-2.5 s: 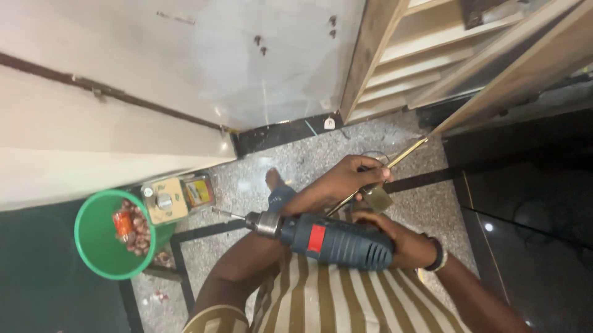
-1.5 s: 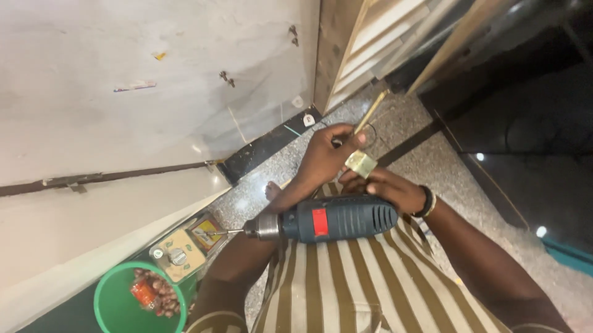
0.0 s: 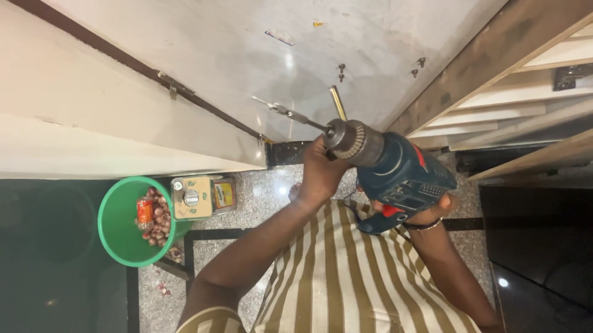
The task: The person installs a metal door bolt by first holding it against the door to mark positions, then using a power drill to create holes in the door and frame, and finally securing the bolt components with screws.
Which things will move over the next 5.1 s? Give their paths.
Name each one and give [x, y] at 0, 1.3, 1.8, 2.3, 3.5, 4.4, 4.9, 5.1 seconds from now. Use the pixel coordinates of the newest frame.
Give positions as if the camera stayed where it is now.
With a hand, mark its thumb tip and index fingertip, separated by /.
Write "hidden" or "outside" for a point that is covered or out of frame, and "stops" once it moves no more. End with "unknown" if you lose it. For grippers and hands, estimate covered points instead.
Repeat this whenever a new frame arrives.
dark blue power drill: [394, 168] [392, 182] [397, 180] [399, 180] [368, 182] [410, 201] [472, 209] [486, 207]
brass door bolt rod: [339, 106] [363, 127] [369, 125] [379, 128] [376, 139] [376, 114] [392, 63] [410, 48]
small brass bolt bracket: hidden [342, 83] [358, 78] [385, 102] hidden [366, 113] [415, 58] [437, 33]
left hand: [357, 156]/[353, 140] [336, 87]/[349, 69] [345, 79]/[353, 72] [367, 100]/[373, 86] [358, 167]/[363, 167] [365, 128]/[368, 123] [411, 72]/[402, 59] [432, 52]/[422, 41]
right hand: [452, 201]/[397, 151] [451, 210]/[393, 168] [456, 217]/[407, 167] [454, 220]/[405, 175] [399, 229]/[372, 200] [430, 248]/[411, 205] [488, 269]/[460, 225] [506, 268]/[479, 225]

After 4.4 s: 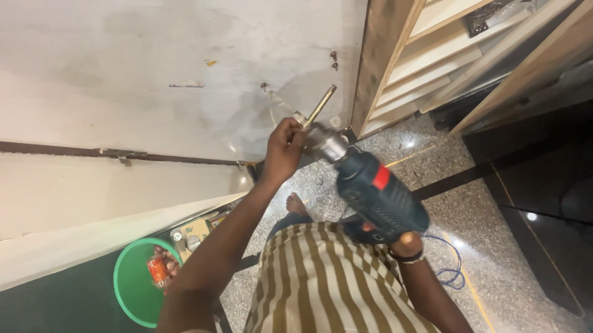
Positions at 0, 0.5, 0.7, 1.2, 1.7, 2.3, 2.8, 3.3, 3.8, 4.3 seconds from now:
dark blue power drill: [372, 188] [431, 176] [444, 169] [441, 143] [434, 136] [424, 132] [417, 124] [413, 123] [396, 121] [382, 114]
brass door bolt rod: [310, 118] [295, 73] [301, 55] [307, 37] [304, 31] [296, 15] stops
small brass bolt bracket: [301, 120] [313, 61] [319, 34] [332, 15] [332, 9] outside outside stops
left hand: [305, 134]/[306, 129] [316, 74]/[301, 66] [323, 52]/[308, 46] [331, 36]/[317, 28] [331, 28]/[315, 17] [314, 8]/outside [309, 9]/outside stops
right hand: [402, 228]/[377, 190] [462, 230]/[428, 194] [479, 223]/[446, 188] [466, 201]/[442, 170] [458, 193]/[432, 161] [445, 188]/[419, 160] [437, 181]/[414, 153] [426, 188]/[417, 155] [401, 180]/[414, 144] [380, 175]/[406, 133]

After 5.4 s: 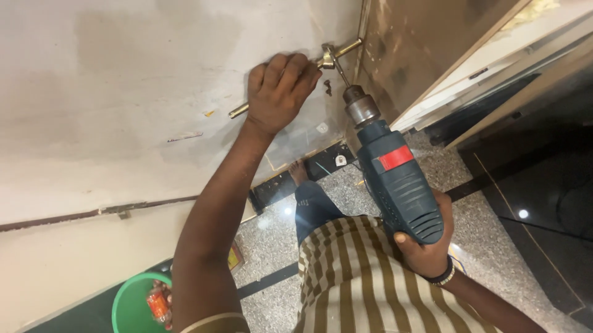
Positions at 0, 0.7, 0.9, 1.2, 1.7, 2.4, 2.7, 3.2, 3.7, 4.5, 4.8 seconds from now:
dark blue power drill: [394, 168] [399, 166] [399, 165] [403, 165] [405, 163] stops
brass door bolt rod: [298, 77] [314, 79] [316, 76] [317, 76] [313, 87] [330, 223] [314, 241] [267, 132] [272, 94] [294, 77] [298, 75]
left hand: [317, 70]/[310, 63] [319, 81]/[310, 62] [318, 81]/[310, 63] [319, 86]/[306, 68] [313, 101]/[304, 91] [330, 236]/[328, 223] [315, 259]/[322, 235] [252, 148]/[260, 126] [260, 115]/[265, 86] [279, 94]/[284, 76] [282, 91]/[288, 73]
right hand: [397, 238]/[420, 193] [407, 230]/[427, 190] [409, 229]/[428, 187] [412, 227]/[427, 186] [414, 226]/[431, 186] stops

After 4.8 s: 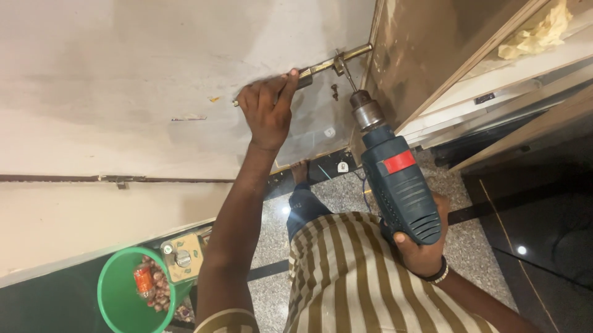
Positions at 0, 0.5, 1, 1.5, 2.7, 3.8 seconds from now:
right hand: [397, 237]/[417, 196] [396, 235]/[416, 191] [390, 234]/[413, 184] [391, 233]/[413, 183] stops

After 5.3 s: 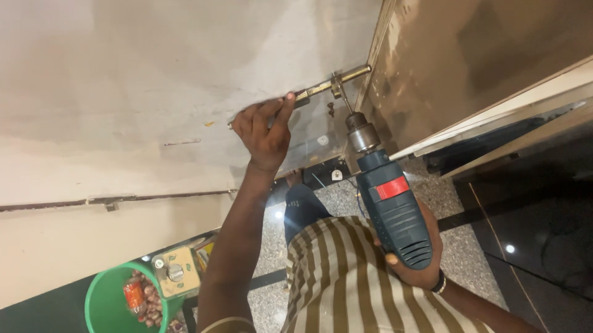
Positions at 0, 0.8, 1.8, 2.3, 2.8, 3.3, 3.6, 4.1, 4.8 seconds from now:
brass door bolt rod: [301, 96] [302, 96] [307, 101] [311, 115] [291, 152] [328, 137] [307, 136] [278, 118] [299, 101]
left hand: [283, 107]/[291, 97] [283, 107]/[292, 95] [291, 113]/[297, 102] [296, 128]/[297, 116] [325, 173]/[327, 169] [351, 140]/[358, 144] [324, 149]/[326, 144] [284, 126]/[279, 113] [288, 118]/[293, 102]
right hand: [388, 257]/[412, 199] [383, 259]/[406, 200] [386, 256]/[414, 197] [387, 256]/[414, 196] [385, 256]/[414, 199] [383, 253]/[415, 196] [378, 248]/[416, 192] [388, 250]/[420, 190] [376, 249]/[414, 189]

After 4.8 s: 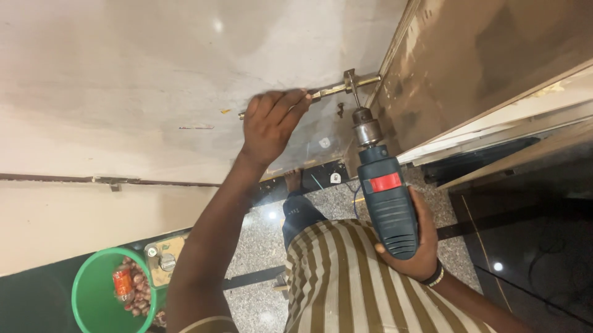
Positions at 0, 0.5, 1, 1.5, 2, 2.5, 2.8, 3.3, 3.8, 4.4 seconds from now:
dark blue power drill: [385, 190] [387, 192] [409, 223] [427, 273] [380, 326] [374, 323] [389, 323] [384, 301] [416, 281] [413, 261]
brass door bolt rod: [314, 95] [317, 96] [317, 96] [319, 104] [314, 112] [306, 113] [300, 115] [274, 239] [335, 225] [375, 196]
left hand: [302, 110]/[308, 95] [306, 108]/[311, 96] [310, 109]/[311, 96] [309, 116]/[313, 101] [296, 124]/[307, 108] [300, 122]/[303, 110] [287, 124]/[294, 111] [264, 246]/[271, 240] [314, 238]/[339, 227] [392, 236]/[376, 211]
right hand: [375, 244]/[416, 189] [382, 249]/[419, 194] [419, 283]/[444, 234] [438, 256]/[432, 252] [394, 317]/[385, 306] [383, 322]/[375, 314] [399, 322]/[391, 312] [381, 320]/[384, 300] outside/[418, 321] [401, 297]/[417, 279]

